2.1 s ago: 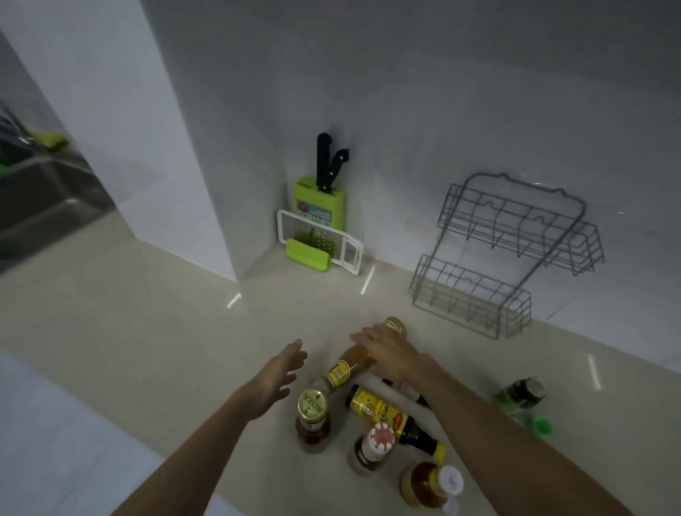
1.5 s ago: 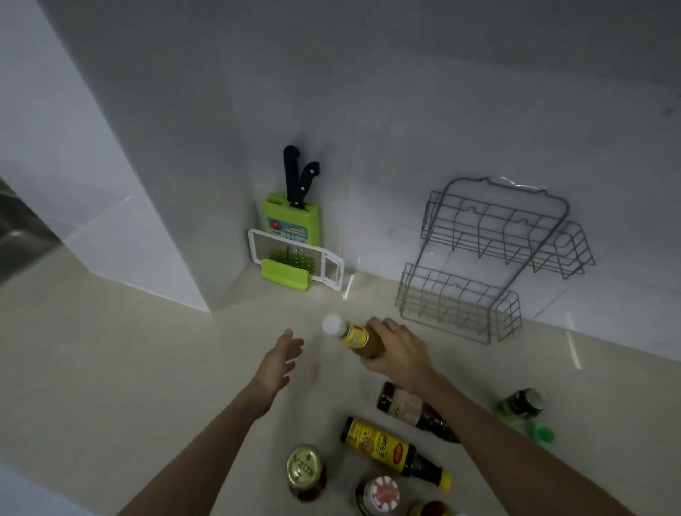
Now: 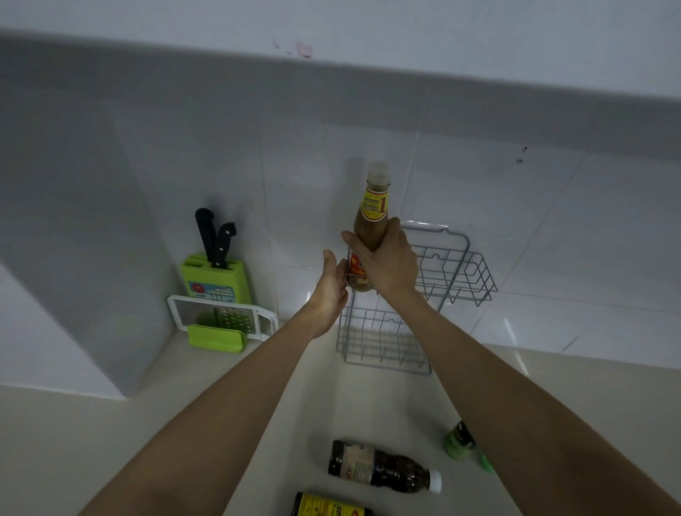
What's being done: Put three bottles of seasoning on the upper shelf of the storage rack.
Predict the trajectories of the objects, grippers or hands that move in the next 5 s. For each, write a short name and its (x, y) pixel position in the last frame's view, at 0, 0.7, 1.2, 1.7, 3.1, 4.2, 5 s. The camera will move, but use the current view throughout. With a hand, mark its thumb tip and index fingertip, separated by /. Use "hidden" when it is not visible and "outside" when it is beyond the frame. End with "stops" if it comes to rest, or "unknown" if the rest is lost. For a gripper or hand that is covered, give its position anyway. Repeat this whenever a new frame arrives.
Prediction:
dark sauce bottle with white cap: (383, 468) (381, 468) (372, 431) (452, 237) (402, 247) stops
Maggi bottle with yellow cap and label: (338, 507) (338, 507) (338, 507) (338, 507) (338, 507) (338, 507) (345, 474)
left hand: (329, 251)/(344, 262) (322, 354)/(331, 363) (318, 342)/(329, 349) (340, 262)/(339, 261) (355, 245)/(352, 237) (334, 290)/(333, 284) (320, 386)/(324, 383)
right hand: (344, 233)/(379, 232) (406, 498)/(404, 456) (377, 439)/(390, 418) (469, 213)/(490, 207) (377, 277)/(396, 248) (400, 326)/(405, 301) (375, 465)/(377, 462)

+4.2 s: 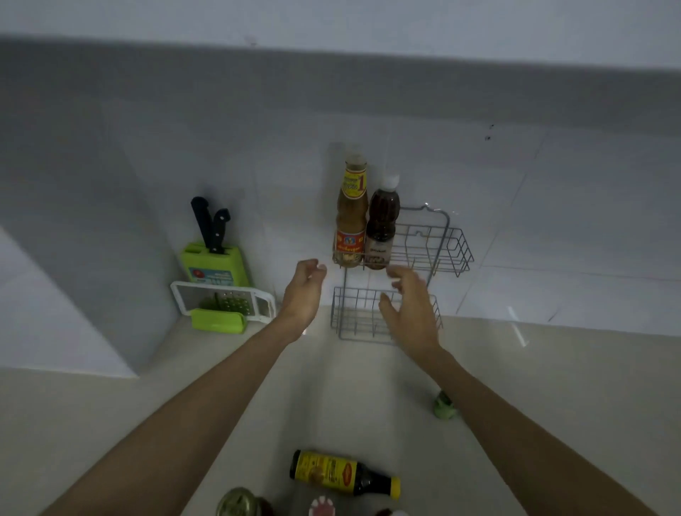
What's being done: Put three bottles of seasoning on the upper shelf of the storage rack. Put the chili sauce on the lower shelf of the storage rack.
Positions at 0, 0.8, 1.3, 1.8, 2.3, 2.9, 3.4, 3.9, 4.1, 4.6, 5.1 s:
Maggi bottle with yellow cap and label: (344, 475) (338, 437) (418, 253) (409, 232) stops
red chili sauce bottle with gold cap: (244, 504) (244, 504) (244, 504) (244, 504) (244, 504) (244, 504) outside (222, 492) (229, 470) (246, 441) (246, 468)
left hand: (320, 265)/(320, 261) (311, 353)/(315, 352) (333, 260)/(316, 246) (347, 221)/(341, 219) (344, 222)/(338, 218) (273, 333)/(285, 323) outside/(257, 502) (241, 493)/(247, 481) (241, 476)/(255, 456) (265, 445)/(268, 436) (261, 473)/(270, 454)
right hand: (382, 295)/(386, 273) (364, 423)/(367, 421) (438, 220)/(433, 212) (409, 201)/(414, 197) (399, 244)/(407, 211) (358, 330)/(343, 328) outside/(214, 505) (222, 429)/(192, 415) (231, 393)/(189, 389) (224, 391)/(233, 360) (236, 405)/(213, 381)

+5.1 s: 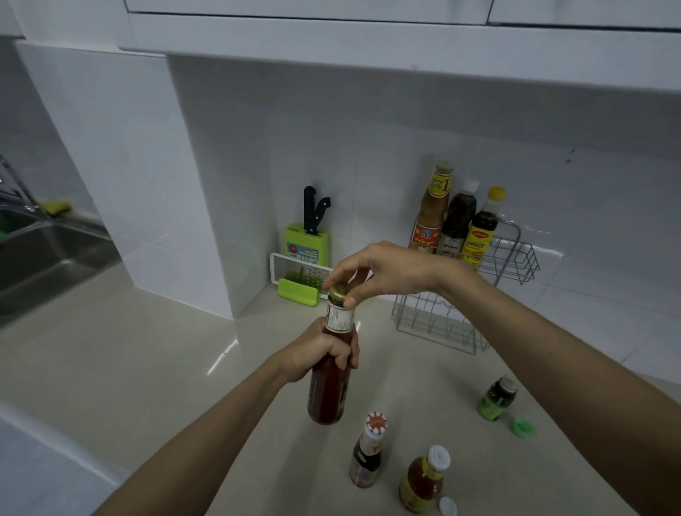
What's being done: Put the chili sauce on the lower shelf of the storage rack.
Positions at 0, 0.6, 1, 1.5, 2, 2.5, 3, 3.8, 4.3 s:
red chili sauce bottle with gold cap: (333, 360) (328, 356) (331, 349) (337, 336) (379, 291) (437, 269) (431, 260) (416, 264) (424, 267)
left hand: (343, 365)/(350, 356) (349, 354)/(343, 349) (345, 355)/(346, 348) (358, 331)/(349, 317) (388, 346)/(379, 323) (390, 320)/(381, 304) (392, 277)/(396, 296) (392, 278)/(401, 294) (349, 382)/(376, 362)
right hand: (342, 302)/(327, 288) (336, 283)/(347, 288) (335, 290)/(343, 277) (339, 280)/(353, 292) (363, 284)/(373, 274) (424, 292)/(439, 284) (412, 287)/(425, 281) (401, 290)/(414, 285) (411, 335)/(406, 327)

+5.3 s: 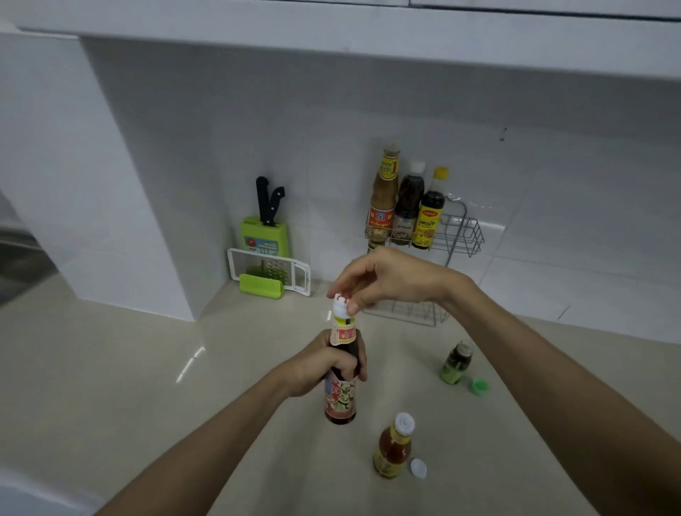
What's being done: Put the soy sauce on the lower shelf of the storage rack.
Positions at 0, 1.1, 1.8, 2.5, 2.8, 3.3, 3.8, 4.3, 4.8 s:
soy sauce bottle with red-and-white cap: (342, 364) (336, 337) (341, 334) (343, 337) (340, 337) (344, 341) (342, 334) (345, 356) (335, 350)
left hand: (346, 376)/(358, 367) (358, 338)/(356, 333) (360, 342)/(357, 336) (359, 350)/(360, 342) (357, 349)/(357, 343) (355, 353)/(363, 346) (353, 347)/(353, 341) (356, 364)/(360, 361) (345, 363)/(353, 356)
right hand: (347, 311)/(332, 295) (351, 269)/(355, 255) (342, 282)/(367, 271) (366, 287)/(349, 271) (353, 292)/(361, 274) (366, 288)/(346, 271) (350, 288)/(342, 262) (353, 290)/(368, 294) (343, 294)/(360, 282)

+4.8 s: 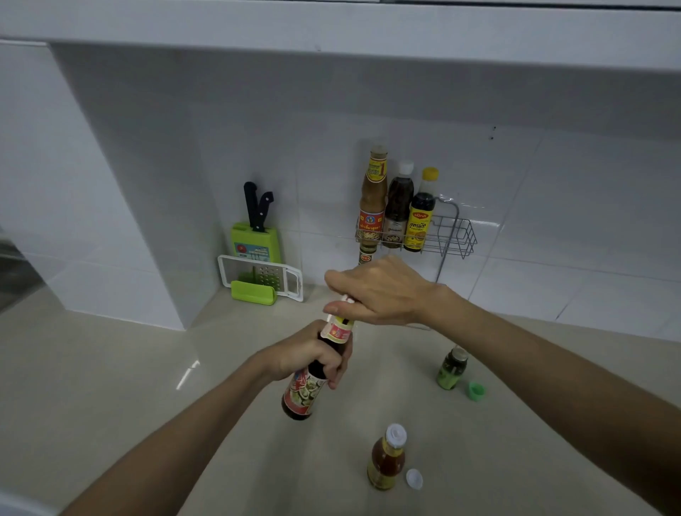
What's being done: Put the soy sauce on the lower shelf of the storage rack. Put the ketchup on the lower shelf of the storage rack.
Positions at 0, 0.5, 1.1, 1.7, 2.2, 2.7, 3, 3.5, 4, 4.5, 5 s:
soy sauce bottle with red-and-white cap: (321, 362) (324, 353) (356, 327) (405, 274) (387, 278) (383, 284) stops
ketchup bottle with yellow label: (386, 459) (386, 459) (386, 459) (386, 459) (386, 459) (386, 459) (386, 459) (386, 459) (384, 459) (371, 392) (357, 375)
white bottle cap: (414, 479) (414, 479) (414, 479) (414, 479) (414, 479) (414, 479) (414, 479) (414, 479) (420, 491) (409, 359) (393, 325)
left hand: (331, 375)/(340, 367) (344, 354)/(338, 351) (367, 374)/(365, 357) (362, 311)/(351, 278) (365, 296)/(364, 272) (359, 295)/(365, 273) (357, 304)/(360, 275) (352, 432)/(382, 395) (394, 488)/(396, 443) (389, 410)/(384, 377) (376, 388)/(389, 363)
right hand: (326, 304)/(344, 290) (337, 293)/(354, 303) (351, 273)/(356, 279) (397, 276)/(410, 268) (378, 279)/(387, 271) (374, 283)/(387, 277) (389, 289)/(399, 274) (429, 412)/(409, 392) (423, 498)/(416, 484) (411, 368)/(402, 343) (399, 332)/(384, 313)

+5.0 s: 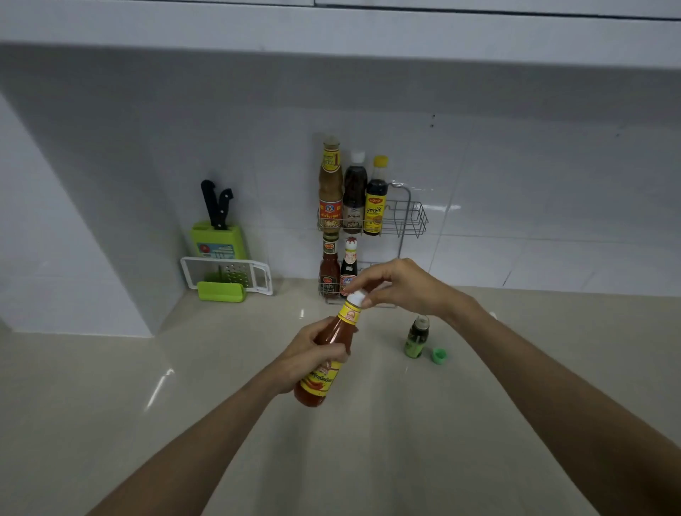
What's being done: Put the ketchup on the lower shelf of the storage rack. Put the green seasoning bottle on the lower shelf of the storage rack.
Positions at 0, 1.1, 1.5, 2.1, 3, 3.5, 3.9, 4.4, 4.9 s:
ketchup bottle with yellow label: (330, 351) (344, 346) (348, 344) (364, 326) (374, 264) (367, 272) stops
green bottle cap: (438, 355) (438, 355) (438, 355) (438, 355) (438, 355) (438, 355) (438, 355) (438, 355) (445, 328)
white bottle cap: (356, 297) hidden hidden (375, 267) (381, 247) (370, 247) stops
left hand: (348, 357)/(358, 334) (369, 346)/(365, 337) (371, 343)/(361, 335) (379, 362)/(372, 339) (340, 282)/(320, 252) (337, 290)/(327, 256) (347, 282)/(317, 257) (410, 344)/(400, 311) (427, 337)/(421, 325)
right hand: (363, 305)/(348, 289) (357, 271)/(382, 293) (367, 283)/(373, 287) (355, 277)/(368, 287) (366, 262)/(374, 255) (357, 266)/(367, 262) (372, 269)/(382, 257) (441, 357)/(438, 336) (443, 338)/(442, 322)

